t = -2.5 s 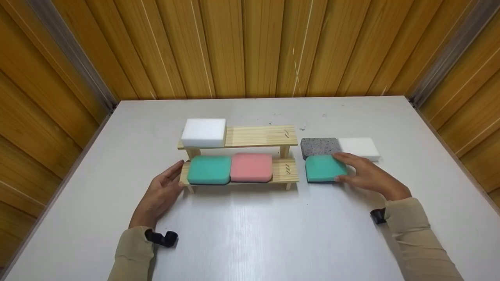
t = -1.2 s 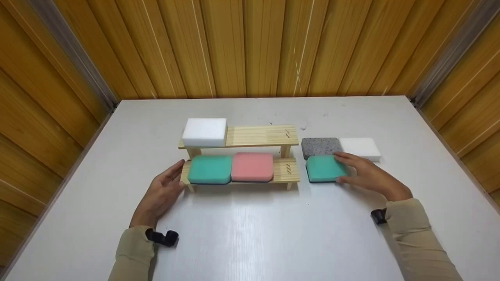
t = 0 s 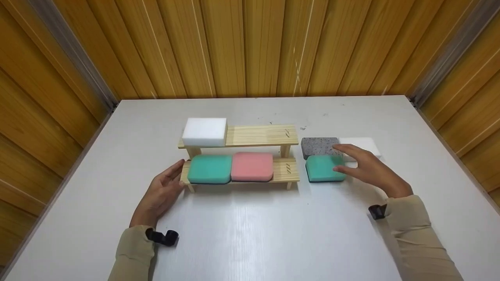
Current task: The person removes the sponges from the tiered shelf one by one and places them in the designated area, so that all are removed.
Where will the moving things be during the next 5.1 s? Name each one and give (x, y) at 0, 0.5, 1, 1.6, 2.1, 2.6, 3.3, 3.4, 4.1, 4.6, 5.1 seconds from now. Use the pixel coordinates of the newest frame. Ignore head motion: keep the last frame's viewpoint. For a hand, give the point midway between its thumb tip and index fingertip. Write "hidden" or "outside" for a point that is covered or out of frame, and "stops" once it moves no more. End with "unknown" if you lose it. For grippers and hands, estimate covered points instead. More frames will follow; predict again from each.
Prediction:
right hand: (338, 161) (333, 158) (325, 156) (318, 155) (308, 157) (301, 159) (285, 164) (283, 164) (267, 169) stops

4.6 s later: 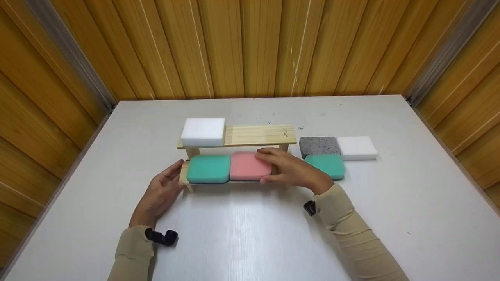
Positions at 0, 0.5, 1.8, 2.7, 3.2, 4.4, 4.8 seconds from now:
right hand: (262, 170) (262, 170) (262, 170) (257, 165) (244, 153) (215, 135) (214, 135)

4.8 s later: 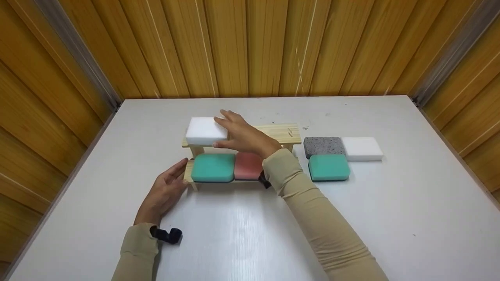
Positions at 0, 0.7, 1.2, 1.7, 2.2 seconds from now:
white sponge: (208, 130) (208, 132) (212, 133) (217, 134) (228, 135)
right hand: (218, 134) (220, 136) (224, 138) (230, 139) (241, 140)

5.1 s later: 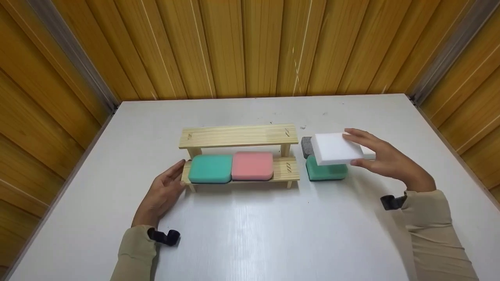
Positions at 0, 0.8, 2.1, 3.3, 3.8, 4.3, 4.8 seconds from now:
white sponge: (338, 148) (356, 156) (370, 163) (367, 165) stops
right hand: (351, 153) (370, 159) (385, 165) (378, 169) (375, 163) (363, 155) (346, 152)

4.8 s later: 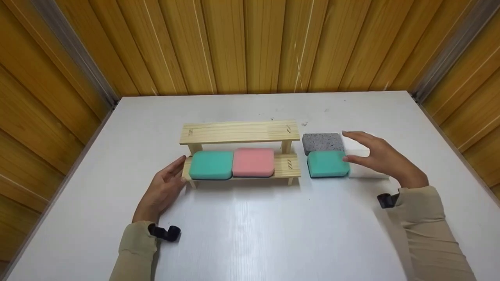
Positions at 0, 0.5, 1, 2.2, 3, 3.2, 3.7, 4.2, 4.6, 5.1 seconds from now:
pink sponge: (254, 162) (254, 162) (254, 162) (254, 162) (254, 162) (253, 162) (257, 164) (263, 166) (272, 167) (285, 169)
right hand: (347, 149) (329, 149) (307, 153) (267, 167) (264, 167) (265, 168) (269, 167) (275, 170) (284, 171) (297, 173)

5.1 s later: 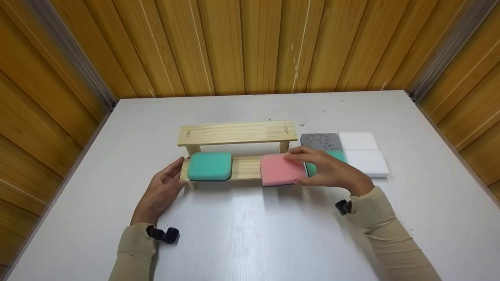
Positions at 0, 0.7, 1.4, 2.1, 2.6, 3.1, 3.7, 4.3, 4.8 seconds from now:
pink sponge: (283, 169) (304, 176) (320, 178) (330, 183) (332, 185) stops
right hand: (295, 174) (316, 178) (333, 181) (341, 186) (343, 188) (343, 189) (343, 190) (344, 189) (343, 186)

